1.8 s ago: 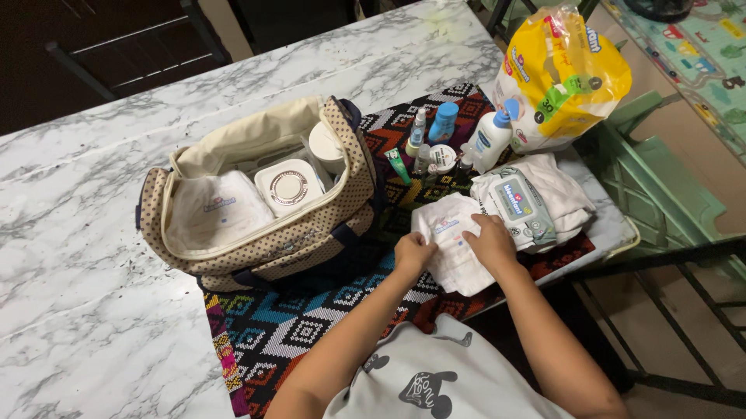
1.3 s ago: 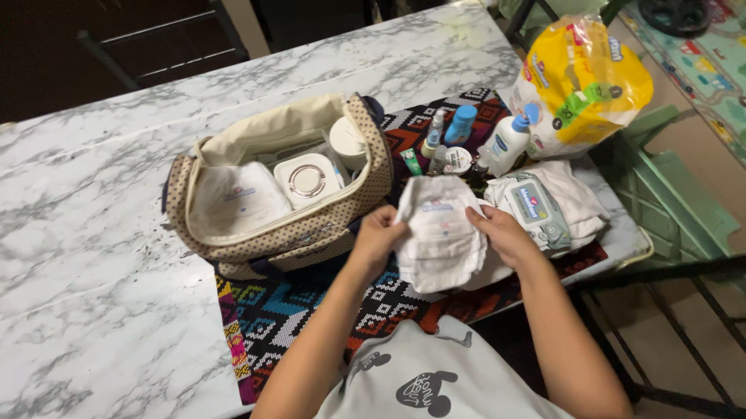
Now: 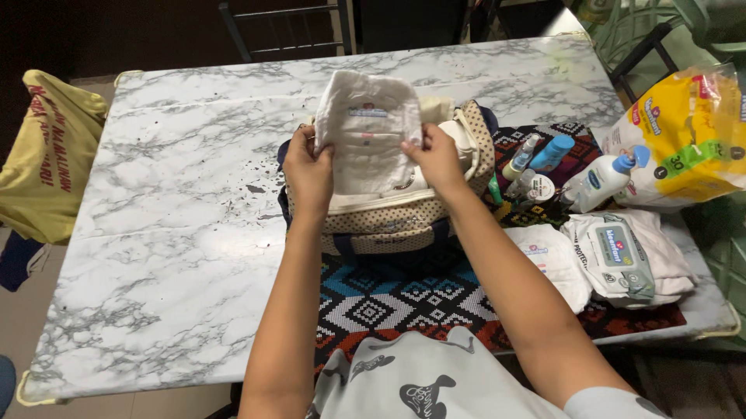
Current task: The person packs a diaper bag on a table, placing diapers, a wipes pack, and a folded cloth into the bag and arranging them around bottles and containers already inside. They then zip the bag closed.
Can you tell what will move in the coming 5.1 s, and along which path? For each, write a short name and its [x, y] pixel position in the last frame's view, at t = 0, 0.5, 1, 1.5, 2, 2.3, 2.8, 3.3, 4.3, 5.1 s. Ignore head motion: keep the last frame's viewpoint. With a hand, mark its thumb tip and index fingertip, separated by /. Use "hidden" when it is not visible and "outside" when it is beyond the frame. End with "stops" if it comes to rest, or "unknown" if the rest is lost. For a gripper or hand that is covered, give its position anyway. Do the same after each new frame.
white folded diaper: [368, 134] [362, 157] [351, 172] [351, 171] [347, 175] [347, 174] [346, 179] [349, 177] [342, 172] [342, 172]
white folded diaper: [550, 263] [550, 263] [550, 263] [550, 263] [550, 263] [550, 263] [550, 263] [550, 263] [550, 263] [529, 256]
left hand: [330, 147]/[321, 131] [331, 164]/[326, 154] [329, 182]/[327, 184] [343, 189]/[337, 171] [338, 190]/[333, 185] [340, 197]/[335, 195] [344, 199]/[340, 198] [346, 196]/[343, 195] [483, 246]/[484, 245] [501, 264]/[491, 265]
right hand: [405, 146]/[409, 136] [385, 169]/[396, 154] [368, 187]/[380, 163] [371, 185]/[365, 150] [368, 183]/[357, 164] [366, 178]/[359, 166] [366, 183]/[360, 170] [368, 182]/[359, 169] [541, 252]/[549, 238] [540, 270]/[551, 256]

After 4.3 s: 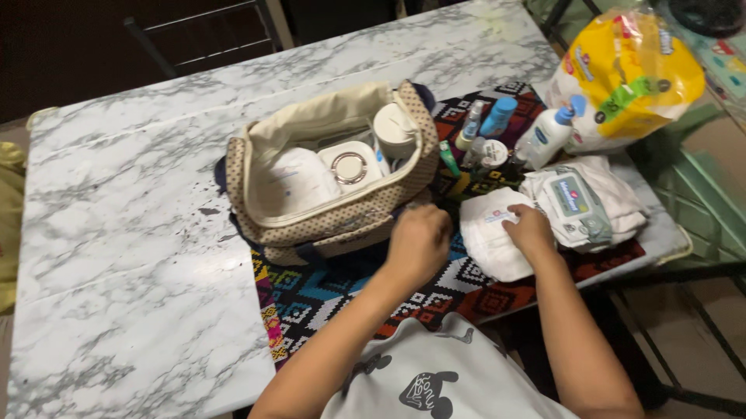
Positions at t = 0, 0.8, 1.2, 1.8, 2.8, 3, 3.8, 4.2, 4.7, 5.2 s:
white folded diaper: [499, 233] [495, 228] [494, 224] [448, 190] [306, 157] [303, 142] [300, 180] [301, 187] stops
left hand: [442, 232]/[443, 231] [470, 241]/[461, 244] [471, 229]/[474, 228] [418, 205]/[421, 201] [276, 175]/[267, 184] [260, 165]/[238, 154] [276, 198]/[275, 194] [280, 201]/[282, 200] [294, 204]/[285, 201] [292, 207]/[291, 209]
right hand: [504, 222]/[510, 207] [507, 240]/[515, 224] [500, 231]/[512, 220] [487, 187]/[477, 179] [338, 152]/[343, 142] [334, 139]/[343, 135] [323, 182]/[335, 168] [319, 195]/[329, 179] [317, 195]/[318, 167] [317, 195]/[313, 171]

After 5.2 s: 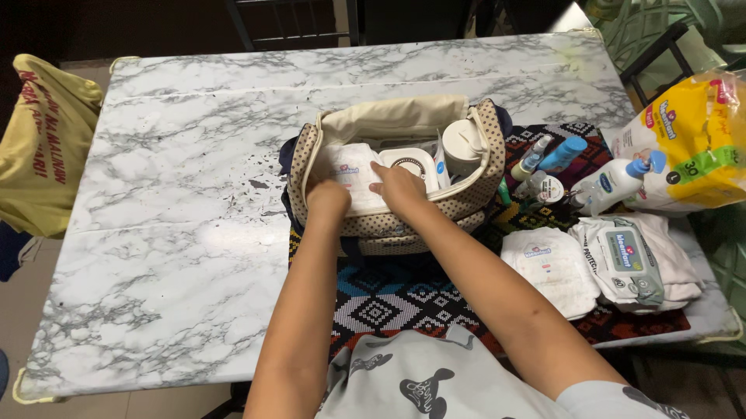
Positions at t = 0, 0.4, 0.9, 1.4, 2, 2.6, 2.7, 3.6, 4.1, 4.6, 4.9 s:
white folded diaper: [550, 270] [550, 270] [550, 270] [550, 270] [543, 261] [542, 261] [544, 262] [533, 228] [455, 194] [384, 137] [373, 145]
left hand: [337, 193]/[335, 195] [341, 192]/[336, 192] [345, 187]/[339, 183] [487, 219]/[484, 218] [515, 268]/[500, 254] [520, 262]/[511, 268] [524, 262]/[516, 263] [506, 218]/[498, 206] [422, 186]/[412, 175] [342, 139]/[341, 124] [332, 143]/[325, 124]
right hand: [372, 187]/[372, 164] [373, 189]/[374, 164] [382, 179]/[380, 167] [511, 210]/[506, 202] [542, 268]/[560, 248] [546, 267]/[557, 252] [547, 266]/[557, 252] [557, 226]/[551, 216] [489, 184]/[484, 172] [412, 152]/[419, 133] [396, 152]/[404, 142]

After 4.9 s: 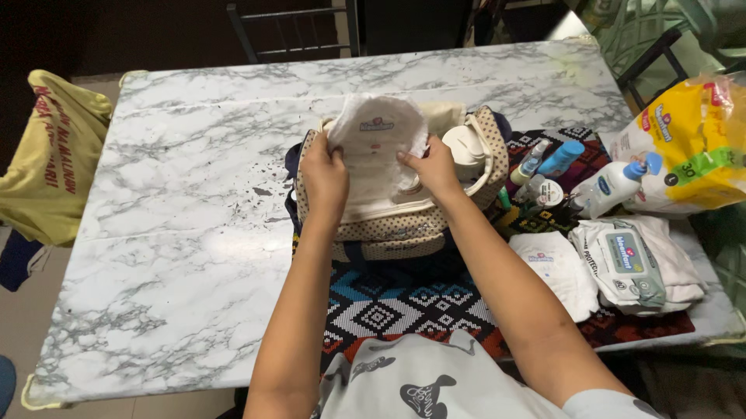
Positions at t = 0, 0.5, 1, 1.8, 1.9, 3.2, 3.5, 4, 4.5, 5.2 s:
white folded diaper: [377, 149] [363, 173] [355, 179] [355, 181] [355, 181] [361, 178] [351, 174] stops
white folded diaper: [556, 271] [556, 271] [556, 271] [556, 271] [556, 271] [556, 271] [556, 271] [556, 271] [550, 255] [557, 257]
left hand: [337, 148]/[330, 129] [339, 182]/[340, 180] [334, 190]/[334, 190] [345, 196]/[340, 196] [346, 197]/[339, 196] [353, 194]/[342, 174] [395, 212]/[397, 192] [502, 259]/[505, 247] [512, 266]/[504, 259] [520, 259]/[516, 263]
right hand: [399, 156]/[407, 147] [383, 182]/[396, 168] [369, 194]/[387, 173] [367, 198]/[378, 169] [366, 198]/[378, 170] [372, 192]/[378, 167] [434, 215]/[435, 201] [523, 263]/[535, 247] [542, 276]/[559, 258] [545, 269]/[557, 258]

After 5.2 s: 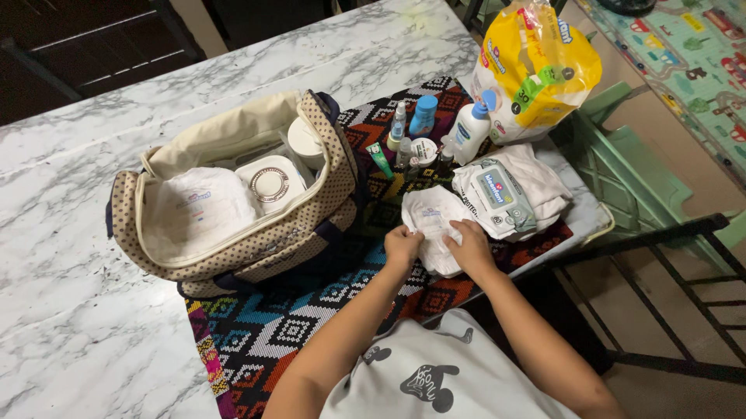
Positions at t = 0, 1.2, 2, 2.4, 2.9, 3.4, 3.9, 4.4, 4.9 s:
white folded diaper: [438, 229] [329, 234] [196, 182] [204, 189] [206, 220] [207, 219] [213, 219] stops
left hand: [420, 235]/[417, 240] [286, 246]/[285, 250] [158, 220]/[144, 189] [179, 227]/[160, 198] [181, 240]/[175, 235] [193, 241]/[188, 243] [227, 240]/[214, 245] [228, 246]/[227, 250] [232, 247]/[224, 250]
right hand: [444, 237]/[453, 222] [366, 214]/[365, 202] [246, 173]/[254, 154] [249, 183]/[256, 165] [236, 219]/[239, 183] [234, 228]/[234, 191] [234, 245]/[244, 202] [238, 248]/[246, 204] [238, 250]/[246, 207]

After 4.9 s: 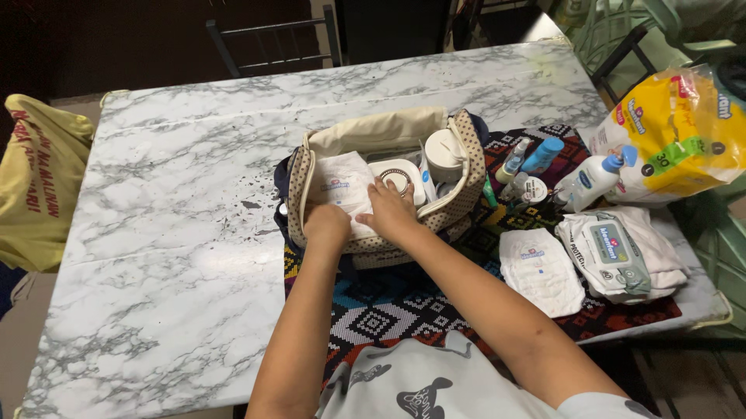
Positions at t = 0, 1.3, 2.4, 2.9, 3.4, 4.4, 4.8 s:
white folded diaper: [541, 271] [541, 271] [543, 263] [539, 262] [498, 233] [361, 166] [348, 173]
left hand: [347, 218]/[337, 220] [521, 269]/[513, 261] [515, 268]/[511, 270] [524, 258]/[525, 255] [468, 234]/[468, 222] [329, 170]/[323, 165] [312, 177]/[303, 152]
right hand: [358, 221]/[372, 186] [516, 260]/[525, 237] [522, 275]/[525, 259] [543, 254]/[552, 246] [528, 224]/[519, 215] [386, 173]/[391, 159] [369, 181]/[378, 166]

